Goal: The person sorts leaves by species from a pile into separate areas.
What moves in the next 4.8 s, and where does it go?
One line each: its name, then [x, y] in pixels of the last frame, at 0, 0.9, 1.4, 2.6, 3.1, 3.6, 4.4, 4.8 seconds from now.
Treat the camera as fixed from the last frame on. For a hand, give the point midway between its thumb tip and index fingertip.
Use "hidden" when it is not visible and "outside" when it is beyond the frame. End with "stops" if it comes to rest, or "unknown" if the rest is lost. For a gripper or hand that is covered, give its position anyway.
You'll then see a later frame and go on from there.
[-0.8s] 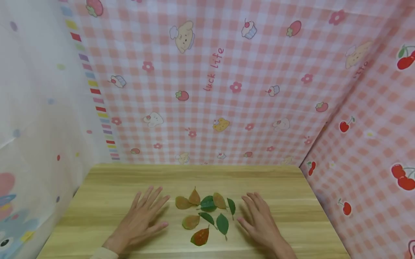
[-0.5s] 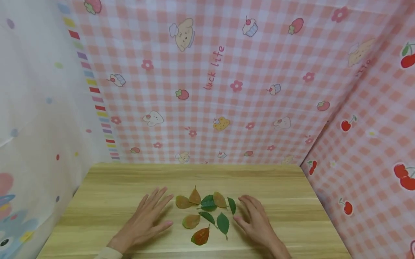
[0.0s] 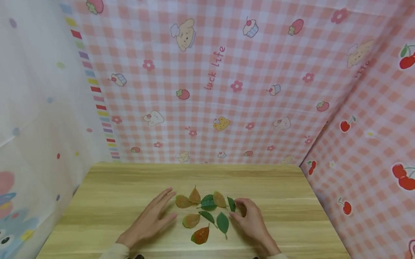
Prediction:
orange-red leaf with tan underside: [183, 201] [184, 201] [184, 202] [180, 203] [170, 200] [165, 196] [142, 195] [143, 197]
left hand: [176, 199] [180, 192] [182, 194] [177, 194] [168, 192] [162, 189] [143, 194] [143, 195]

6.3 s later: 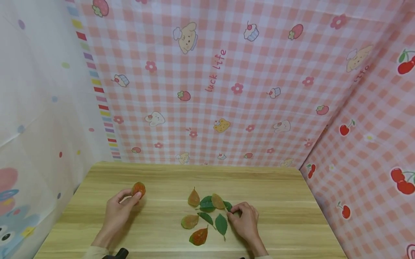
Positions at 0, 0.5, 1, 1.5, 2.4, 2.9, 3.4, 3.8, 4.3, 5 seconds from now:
orange-red leaf with tan underside: [139, 190] [124, 186] [124, 191] stops
narrow dark green leaf: [228, 206] [228, 206] [228, 205] [229, 204] [242, 194] [247, 193] [245, 192] [239, 195] stops
left hand: [142, 190] [125, 188] [125, 191] stops
right hand: [226, 210] [227, 210] [227, 210] [229, 207] [241, 198] [246, 195] [244, 196] [241, 195] stops

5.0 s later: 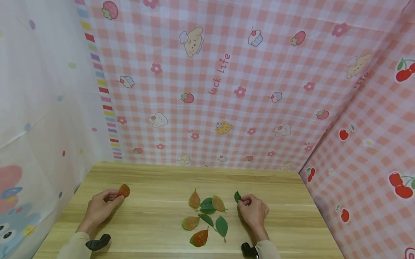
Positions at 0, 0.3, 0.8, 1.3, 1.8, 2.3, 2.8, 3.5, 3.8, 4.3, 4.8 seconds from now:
orange-red leaf with tan underside: [218, 204] [218, 204] [218, 204] [218, 204] [218, 204] [218, 204] [218, 204] [221, 205] [221, 205] [222, 196] [222, 187]
left hand: [126, 192] [125, 192] [119, 188] [137, 185] [171, 188] [196, 189] [216, 197] [222, 205] [222, 203] [220, 193] [220, 182]
right hand: [238, 198] [238, 198] [242, 197] [239, 202] [228, 220] [220, 230] stops

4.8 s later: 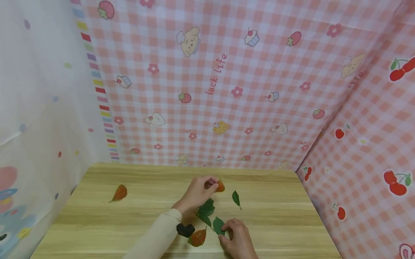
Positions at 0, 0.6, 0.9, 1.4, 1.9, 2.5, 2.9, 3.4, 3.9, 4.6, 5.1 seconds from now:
orange-red leaf with tan underside: [220, 186] [209, 180] [195, 184] [175, 187] [163, 183] [145, 191] [136, 200] [133, 196] stops
left hand: [217, 182] [206, 175] [194, 174] [174, 175] [162, 183] [145, 192] [135, 200] stops

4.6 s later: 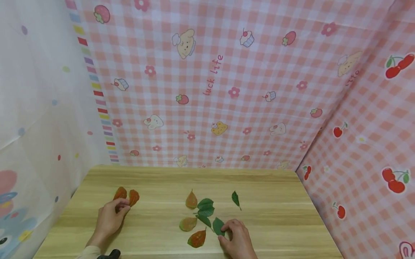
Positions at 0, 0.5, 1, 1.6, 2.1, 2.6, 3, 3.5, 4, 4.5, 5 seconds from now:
oval green leaf: [218, 227] [218, 227] [218, 227] [217, 229] [226, 223] [243, 208] [250, 201] [246, 200] stops
right hand: [218, 230] [217, 230] [218, 231] [221, 231] [229, 224] [246, 213] [252, 205] [249, 204] stops

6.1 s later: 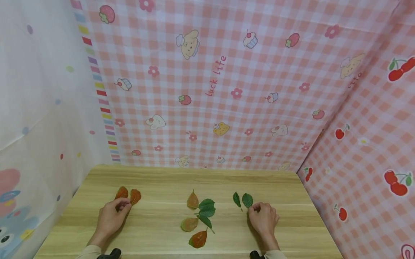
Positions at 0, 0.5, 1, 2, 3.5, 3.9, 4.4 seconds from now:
left hand: [134, 200] [134, 200] [132, 200] [157, 201] [195, 213] [199, 212] [201, 215]
right hand: [249, 206] [249, 205] [251, 203] [232, 208] [208, 221] stops

